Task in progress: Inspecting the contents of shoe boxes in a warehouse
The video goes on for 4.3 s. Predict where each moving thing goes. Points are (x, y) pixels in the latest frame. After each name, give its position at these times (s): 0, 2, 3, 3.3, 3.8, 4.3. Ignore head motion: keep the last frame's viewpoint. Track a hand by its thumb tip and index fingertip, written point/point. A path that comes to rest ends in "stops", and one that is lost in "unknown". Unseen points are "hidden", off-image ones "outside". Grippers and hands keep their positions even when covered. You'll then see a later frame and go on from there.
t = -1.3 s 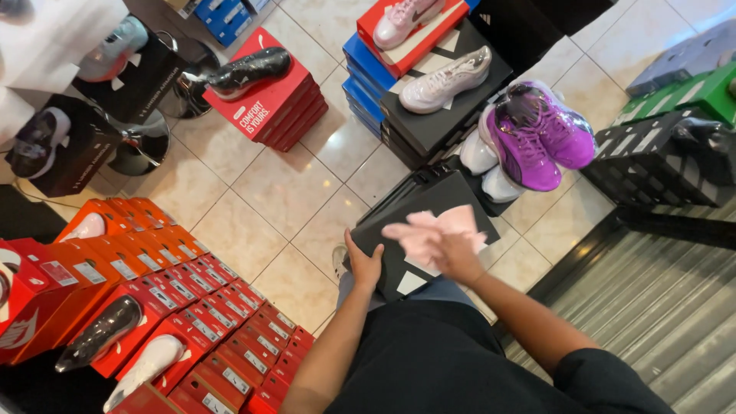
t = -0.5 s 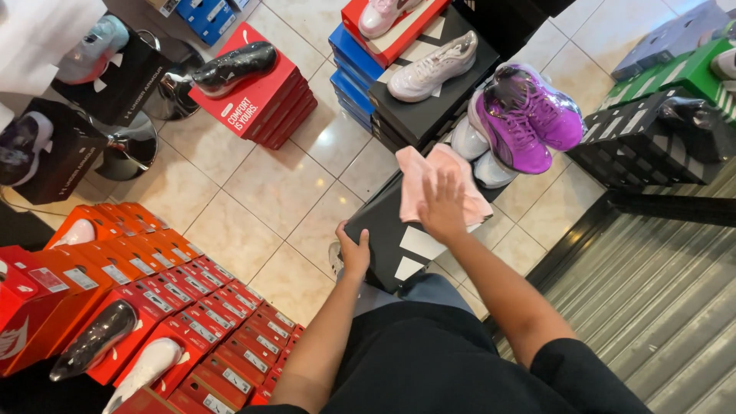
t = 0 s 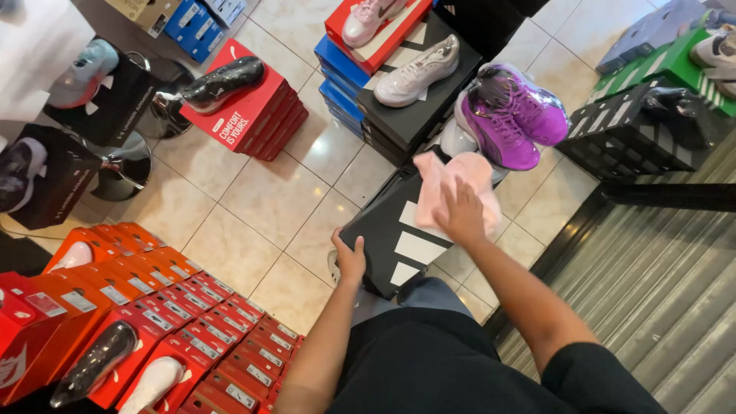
pink cloth: (458, 190) (377, 281) (426, 277) (446, 264) (356, 195) (357, 166)
black Adidas shoe box: (408, 230) (415, 222) (419, 232) (421, 228) (405, 200) (380, 184)
left hand: (359, 234)/(341, 224) (368, 240)/(358, 214) (368, 242)/(363, 214) (375, 240)/(370, 209) (350, 211)/(344, 168) (314, 185)/(323, 146)
right hand: (434, 213)/(441, 183) (403, 283)/(396, 274) (438, 266)/(435, 258) (456, 254)/(450, 246) (321, 228)/(356, 194) (341, 168)/(376, 146)

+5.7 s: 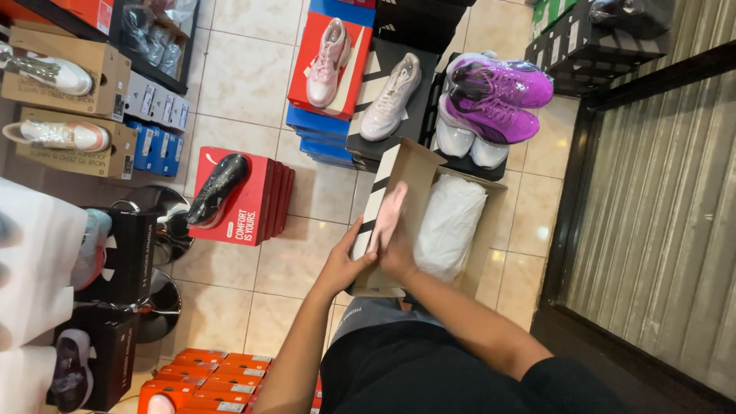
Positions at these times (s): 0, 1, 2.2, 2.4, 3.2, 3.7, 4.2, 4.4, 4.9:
pink cloth: (388, 219) (502, 272) (536, 315) (484, 302) (287, 244) (256, 202) (221, 187) (173, 166) (62, 240)
black Adidas shoe box: (435, 222) (454, 243) stops
plastic-wrapped black sneaker with orange stripe: (217, 190) (217, 190) (217, 190) (217, 190) (217, 190) (220, 178) (219, 174) (186, 155) (152, 204)
left hand: (379, 257)/(364, 217) (414, 280)/(397, 234) (401, 292)/(389, 276) (371, 293)/(369, 281) (255, 249)/(255, 242) (222, 201)/(195, 186) (213, 195)/(208, 186) (189, 191)/(189, 178) (90, 211)/(143, 162)
right hand: (383, 228)/(390, 204) (523, 259)/(512, 254) (507, 295)/(501, 297) (476, 271)/(472, 279) (290, 230)/(292, 226) (245, 187)/(261, 186) (216, 181)/(228, 172) (166, 183)/(174, 156) (61, 256)/(57, 221)

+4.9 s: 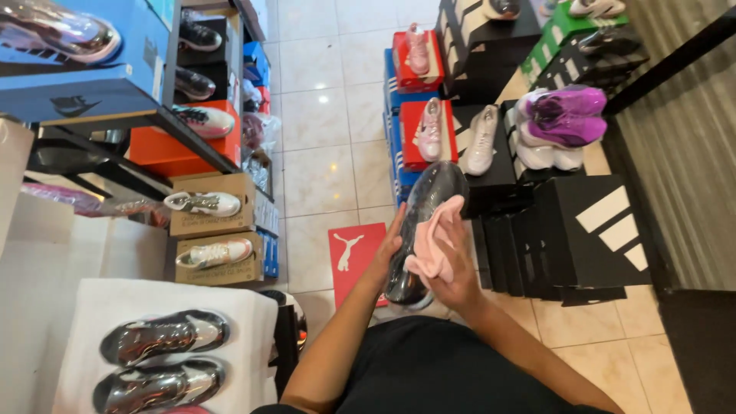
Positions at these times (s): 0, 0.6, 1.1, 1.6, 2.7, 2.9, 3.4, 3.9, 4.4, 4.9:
pink cloth: (436, 240) (562, 174) (583, 196) (552, 181) (532, 187) (563, 140) (552, 207) (564, 206) (601, 158) (539, 153)
plastic-wrapped black sneaker with orange stripe: (423, 230) (507, 242) (510, 243) (499, 209) (535, 179) (515, 216) (441, 176) (531, 177) (515, 251) (480, 247)
left hand: (401, 239)/(403, 205) (505, 258)/(485, 200) (531, 267)/(501, 197) (508, 249)/(455, 181) (531, 241)/(515, 173) (531, 244)/(484, 183) (446, 205)/(430, 181) (507, 224)/(487, 176) (502, 292)/(480, 212) (459, 290)/(448, 213)
right hand: (426, 259)/(442, 221) (547, 192)/(563, 168) (577, 218)/(564, 156) (545, 198)/(540, 196) (512, 236)/(520, 198) (545, 177)/(578, 119) (534, 243)/(526, 187) (567, 202)/(559, 182) (572, 192)/(598, 169) (530, 186)/(555, 145)

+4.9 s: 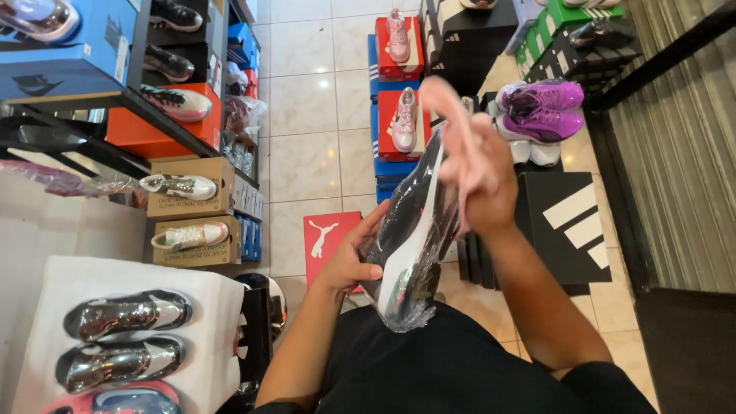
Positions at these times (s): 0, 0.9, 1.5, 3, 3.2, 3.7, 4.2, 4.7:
pink cloth: (460, 144) (584, 187) (580, 280) (597, 266) (628, 255) (445, 224) (332, 234) (325, 250)
plastic-wrapped black sneaker with orange stripe: (412, 236) (485, 243) (601, 226) (580, 224) (576, 229) (576, 229) hidden hidden
left hand: (384, 277)/(386, 201) (444, 291)/(465, 219) (598, 264)/(576, 207) (584, 238)/(559, 219) (542, 242)/(531, 236) (385, 281)/(383, 282) (350, 291)/(347, 298) (341, 288)/(338, 293)
right hand: (453, 177)/(473, 136) (553, 207)/(574, 183) (630, 233)/(584, 219) (605, 267)/(614, 260) (633, 252)/(646, 244) (447, 224)/(448, 205) (345, 253)/(334, 238) (327, 273)/(315, 260)

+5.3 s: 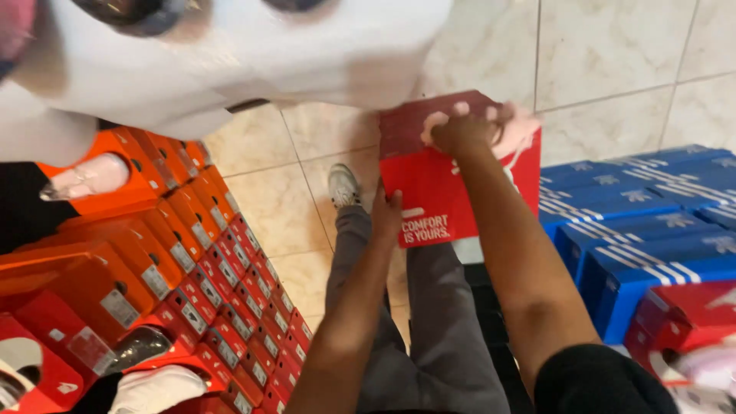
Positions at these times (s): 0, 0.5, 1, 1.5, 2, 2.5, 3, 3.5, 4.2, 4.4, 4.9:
pink cloth: (489, 127) (504, 128) (494, 191) (483, 190) (540, 189) (476, 227) (386, 274) (371, 235) (388, 238) (386, 239) (352, 271)
red Puma shoe box: (460, 190) (459, 199) (462, 190) (456, 192) (458, 190) (463, 184) (467, 182) (459, 187) (456, 186) (457, 188) (476, 210)
left hand: (402, 186)/(389, 177) (402, 187)/(383, 178) (399, 192)/(387, 181) (396, 190)/(382, 180) (393, 189)/(376, 178) (399, 186)/(390, 180) (395, 198)/(376, 187) (370, 226)/(364, 219) (396, 231)/(394, 229) (391, 229)/(399, 235) (349, 271)/(360, 264)
right hand: (431, 132)/(449, 123) (484, 126)/(492, 124) (454, 217)/(453, 190) (446, 211)/(452, 185) (547, 180)/(524, 168) (470, 207)/(456, 201) (390, 275)/(388, 273) (473, 188)/(542, 153) (473, 184)/(542, 151) (482, 182)/(542, 150) (596, 210)/(580, 193)

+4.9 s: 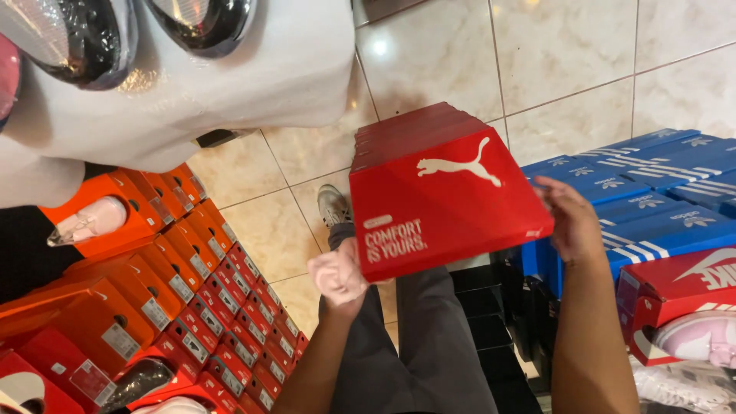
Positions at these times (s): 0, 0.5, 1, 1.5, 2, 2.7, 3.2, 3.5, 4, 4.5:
pink cloth: (337, 274) (403, 226) (448, 99) (417, 97) (386, 125) (452, 82) (423, 222) (488, 330) (478, 242) (474, 293)
red Puma shoe box: (443, 205) (428, 153) (424, 154) (419, 156) (419, 152) (412, 159) (421, 158) (443, 205) (430, 192) (426, 222)
left hand: (334, 274)/(344, 267) (386, 222)/(399, 204) (313, 113)/(321, 104) (306, 130)/(321, 114) (308, 130)/(317, 116) (309, 129)/(314, 113) (304, 157)/(319, 138) (351, 191)/(366, 202) (376, 188)/(345, 169) (354, 210)/(340, 178)
right hand: (552, 194)/(539, 180) (407, 233)/(414, 200) (444, 121)/(463, 89) (399, 108)/(412, 79) (379, 138)/(385, 109) (427, 102)/(453, 66) (431, 218)/(423, 214) (472, 308)/(467, 296) (491, 204)/(502, 195) (496, 251)/(496, 237)

